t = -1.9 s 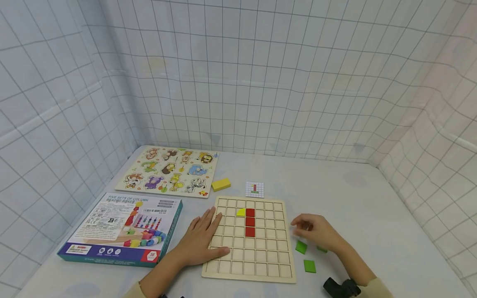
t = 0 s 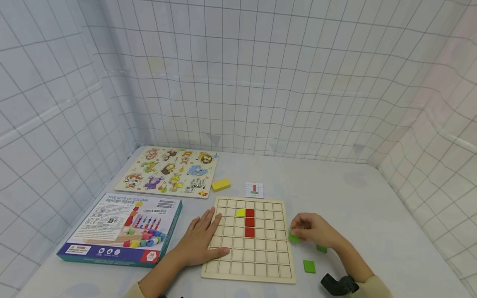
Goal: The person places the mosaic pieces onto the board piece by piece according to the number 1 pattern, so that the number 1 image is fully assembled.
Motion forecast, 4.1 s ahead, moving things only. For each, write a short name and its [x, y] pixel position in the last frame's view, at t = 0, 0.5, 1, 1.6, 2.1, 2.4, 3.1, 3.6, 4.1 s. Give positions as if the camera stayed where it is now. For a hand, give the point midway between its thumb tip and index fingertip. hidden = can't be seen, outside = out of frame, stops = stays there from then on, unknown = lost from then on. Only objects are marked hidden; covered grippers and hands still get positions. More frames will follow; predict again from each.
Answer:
green square mosaic tile: [294, 238] [282, 229] [270, 225] [258, 225] [247, 230] [241, 237] [238, 244] stops
right hand: [283, 231] [271, 224] [260, 220] [247, 220] [236, 225] [230, 232] [226, 241] [231, 238] [252, 238]

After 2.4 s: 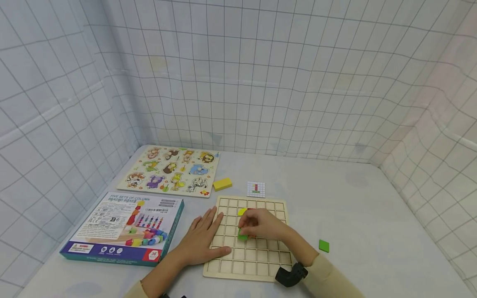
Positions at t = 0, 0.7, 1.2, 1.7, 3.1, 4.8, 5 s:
green square mosaic tile: [324, 246] [324, 246] [324, 246] [324, 246] [324, 246] [313, 240] [308, 237]
right hand: [232, 231] [228, 240] [233, 237] [254, 237] [303, 235] [301, 240] [297, 239]

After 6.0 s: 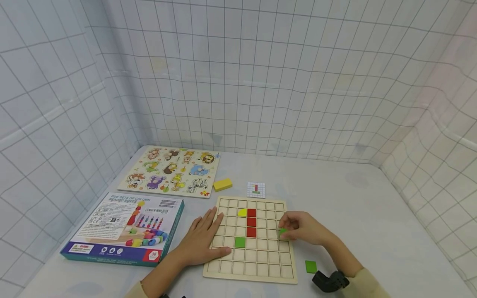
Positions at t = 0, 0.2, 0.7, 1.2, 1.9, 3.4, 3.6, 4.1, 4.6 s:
green square mosaic tile: [282, 233] [278, 232] [261, 233] [252, 238] [251, 242] stops
right hand: [272, 233] [267, 232] [252, 233] [242, 238] [240, 242] [257, 240] [261, 239] [276, 240] [290, 247]

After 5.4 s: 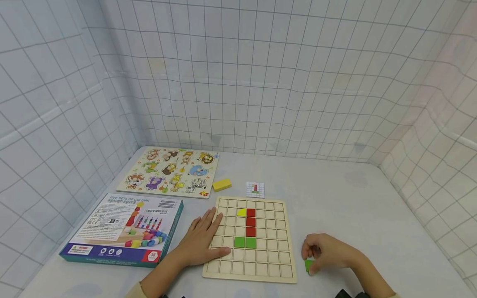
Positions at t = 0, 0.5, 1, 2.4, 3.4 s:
green square mosaic tile: [309, 265] [306, 263] [290, 249] [263, 242] hidden
right hand: [299, 266] [297, 264] [282, 249] [253, 241] unknown

